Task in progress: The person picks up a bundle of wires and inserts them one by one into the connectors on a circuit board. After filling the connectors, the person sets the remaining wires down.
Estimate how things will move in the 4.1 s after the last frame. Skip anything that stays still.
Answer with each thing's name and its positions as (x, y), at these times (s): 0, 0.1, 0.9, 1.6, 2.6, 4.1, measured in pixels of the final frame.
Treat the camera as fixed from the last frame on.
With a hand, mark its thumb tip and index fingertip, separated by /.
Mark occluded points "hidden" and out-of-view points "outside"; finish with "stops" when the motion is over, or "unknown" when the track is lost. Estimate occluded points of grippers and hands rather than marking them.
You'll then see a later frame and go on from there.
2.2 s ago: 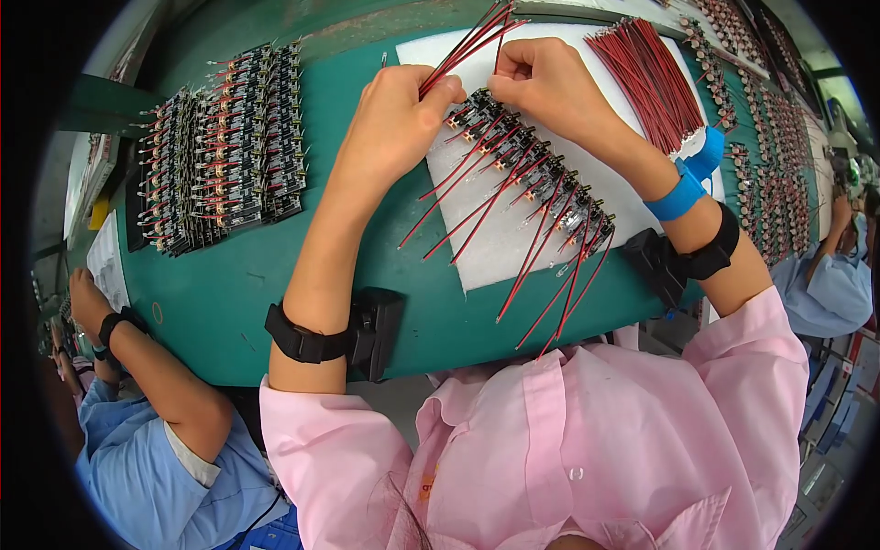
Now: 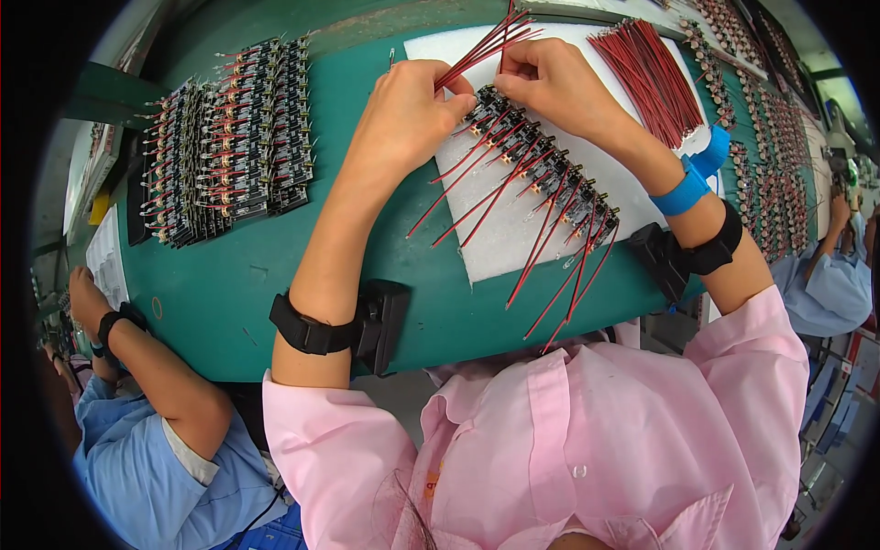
bundle of red wires: (470, 58) (470, 58) (455, 25) (264, 17) (405, 6) (410, 23)
single red wire: (505, 39) (503, 39) (487, 41) hidden hidden hidden
left hand: (470, 101)/(457, 102) (470, 100)/(457, 101) (458, 61)/(453, 69) (321, 4)/(357, 16) (451, 35)/(453, 49) (467, 57)/(461, 65)

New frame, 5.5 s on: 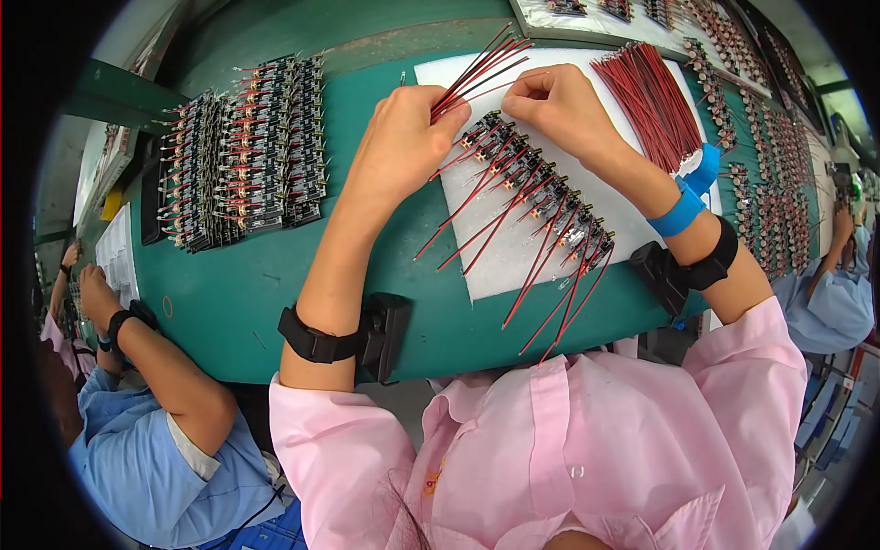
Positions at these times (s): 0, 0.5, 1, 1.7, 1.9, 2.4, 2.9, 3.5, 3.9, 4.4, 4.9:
bundle of red wires: (470, 80) (472, 80) (472, 79) (473, 79) (472, 78) (472, 79) (471, 75) (478, 76) (475, 73) (439, 75) (439, 75)
circuit board strip with red wires: (542, 187) (542, 187) (542, 187) (542, 187) (542, 187) (542, 187) (542, 187) (542, 187) (543, 180) (542, 175) (562, 177)
left hand: (468, 107)/(450, 119) (467, 108)/(448, 122) (467, 108)/(448, 122) (468, 108)/(450, 118) (468, 109)/(450, 116) (468, 110)/(453, 116) (469, 110)/(454, 106) (467, 106)/(447, 112) (472, 106)/(446, 114) (448, 112)/(441, 116) (459, 110)/(453, 119)
right hand: (511, 105)/(513, 109) (509, 106)/(514, 110) (511, 105)/(516, 112) (511, 105)/(514, 108) (510, 107)/(513, 110) (512, 107)/(518, 108) (513, 102)/(514, 102) (634, 208)/(636, 206) (603, 254)/(588, 256) (588, 243)/(584, 253) (609, 238)/(603, 245)

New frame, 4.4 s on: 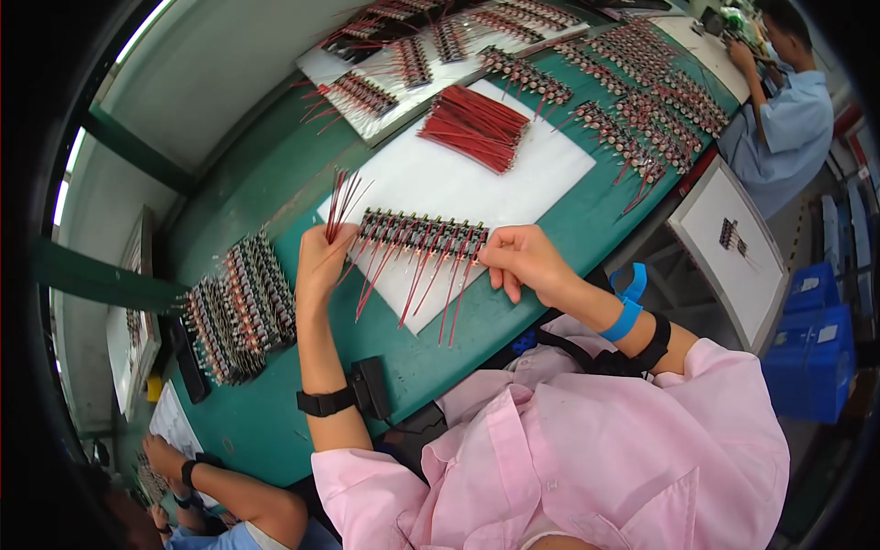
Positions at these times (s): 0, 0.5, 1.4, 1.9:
bundle of red wires: (338, 209) (332, 212) (328, 213) (315, 231)
circuit board strip with red wires: (422, 235) (426, 229) (461, 202) (754, 93)
left hand: (356, 230)/(357, 235) (354, 226)/(358, 233) (356, 223)/(369, 230) (341, 240)/(359, 259)
right hand: (483, 259)/(488, 267) (491, 245)/(493, 253) (546, 216)/(548, 232) (792, 132)/(788, 135)

